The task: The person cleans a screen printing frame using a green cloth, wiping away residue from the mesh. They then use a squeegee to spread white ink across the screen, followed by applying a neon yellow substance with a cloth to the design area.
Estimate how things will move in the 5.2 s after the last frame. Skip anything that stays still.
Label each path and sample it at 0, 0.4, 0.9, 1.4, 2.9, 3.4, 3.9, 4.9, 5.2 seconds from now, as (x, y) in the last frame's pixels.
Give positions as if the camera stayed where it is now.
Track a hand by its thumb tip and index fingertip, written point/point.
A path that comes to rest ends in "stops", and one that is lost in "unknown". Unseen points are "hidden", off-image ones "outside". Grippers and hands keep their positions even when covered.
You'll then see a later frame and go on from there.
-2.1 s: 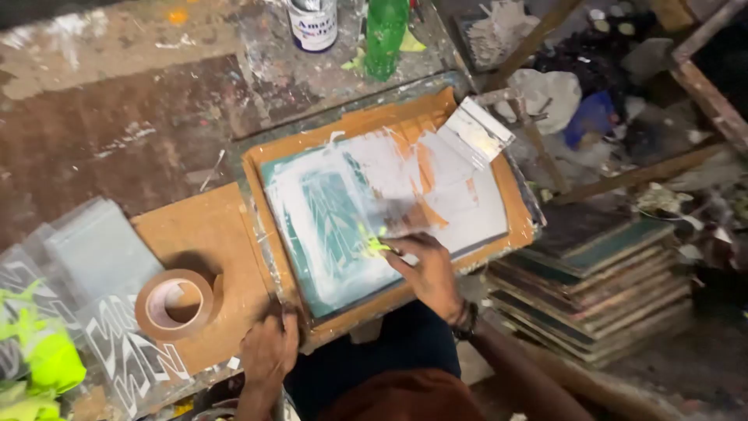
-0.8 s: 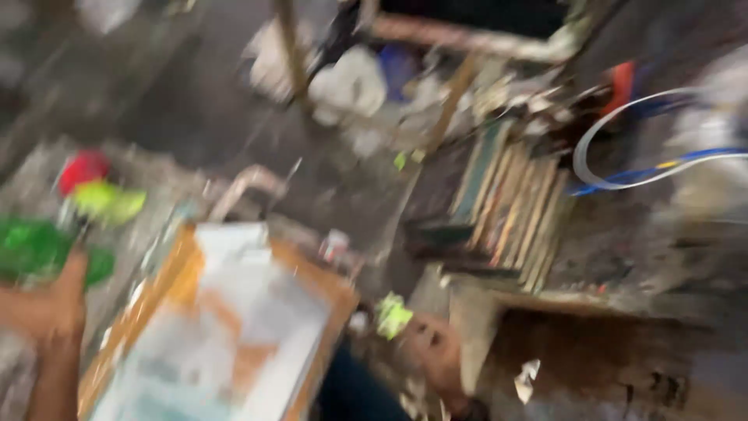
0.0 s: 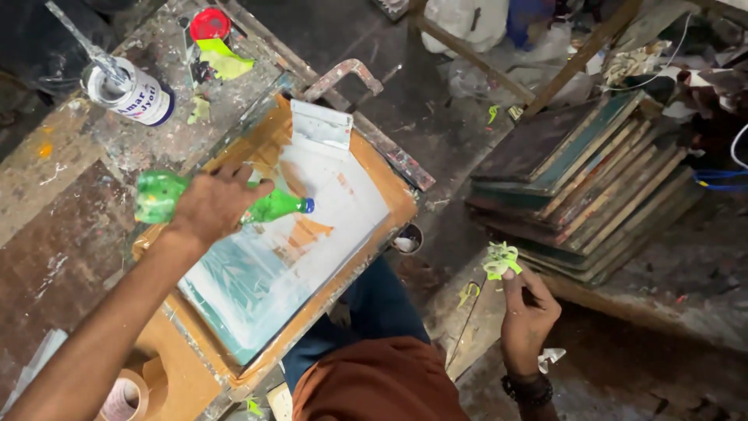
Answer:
green plastic bottle with blue cap: (222, 200) (232, 180) (234, 175) (230, 171) outside outside hidden hidden hidden
small neon yellow-green rag: (501, 261) (498, 261) (501, 259) (498, 259) hidden hidden hidden (292, 270) (260, 287)
left hand: (235, 222)/(265, 187) (249, 180)/(280, 164) (249, 179)/(280, 162) (245, 173)/(275, 160) outside outside (657, 64)/outside (202, 353)/(222, 348) (206, 352)/(220, 345)

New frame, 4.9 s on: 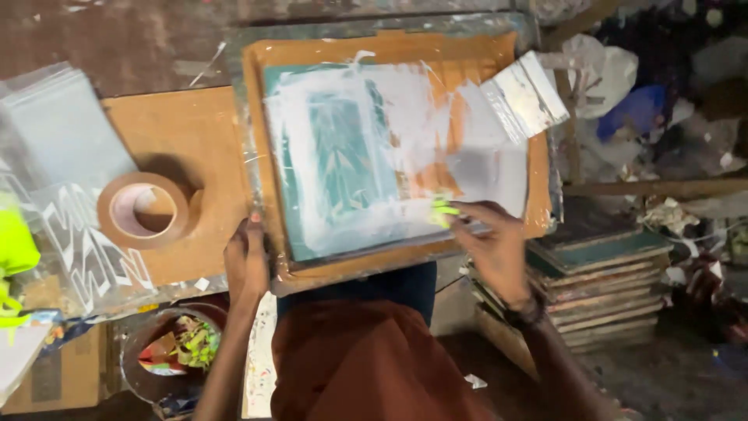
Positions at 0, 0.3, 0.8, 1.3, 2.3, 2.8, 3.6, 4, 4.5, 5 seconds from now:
small neon yellow-green rag: (442, 212) (358, 192) (361, 147) (353, 128) (304, 172) (301, 149) (301, 173) (290, 96) (304, 186) (378, 181)
taped screen printing frame: (395, 154) (388, 153) (378, 147) (377, 148) (390, 156) (383, 147) (383, 144) (385, 144) (385, 153) (380, 158)
right hand: (457, 217)/(459, 202) (377, 194)/(365, 183) (376, 158)/(366, 149) (362, 146)/(357, 134) (321, 155)/(311, 145) (309, 152)/(308, 143) (324, 171)/(300, 171) (307, 117)/(298, 108) (322, 180)/(310, 171) (392, 201)/(382, 193)

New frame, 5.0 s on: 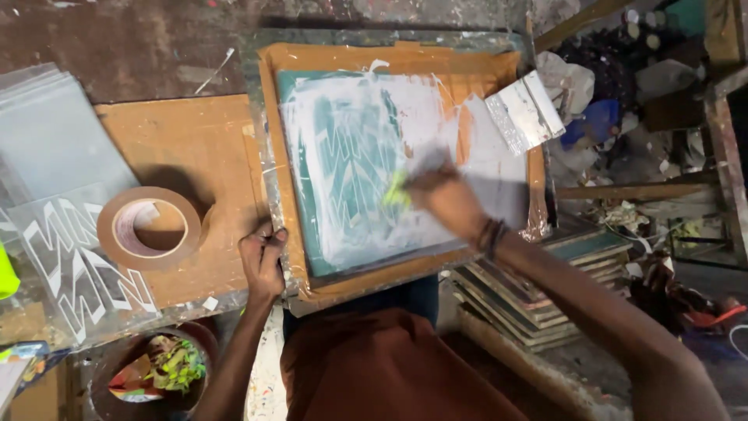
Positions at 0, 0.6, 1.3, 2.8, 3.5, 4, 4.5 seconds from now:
small neon yellow-green rag: (396, 189) (376, 180) (319, 210) (312, 176) (331, 139) (331, 149) (330, 173)
left hand: (281, 231)/(287, 232) (278, 230)/(281, 238) (278, 225)/(274, 241) (278, 231)/(281, 237) (275, 226)/(276, 239) (279, 226)/(280, 238) (278, 230)/(284, 232)
right hand: (412, 209)/(401, 201) (401, 182)/(387, 174) (336, 200)/(325, 190) (324, 163)/(320, 155) (344, 144)/(339, 131) (342, 160)/(330, 145) (354, 189)/(337, 179)

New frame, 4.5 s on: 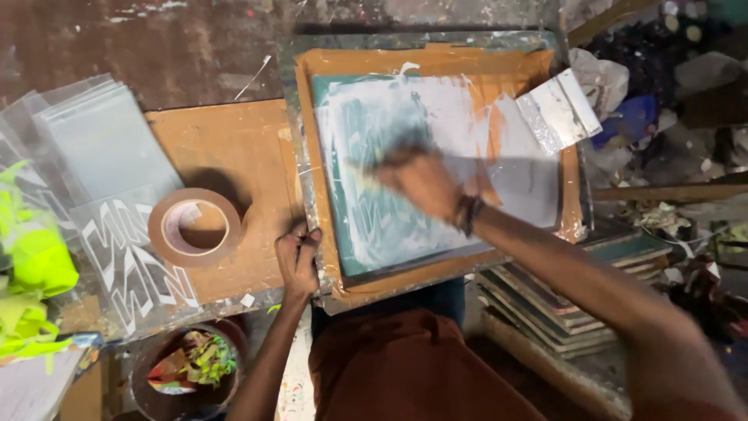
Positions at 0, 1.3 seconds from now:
small neon yellow-green rag: (363, 178) (359, 116)
right hand: (387, 193)/(370, 183) (370, 132)/(369, 128)

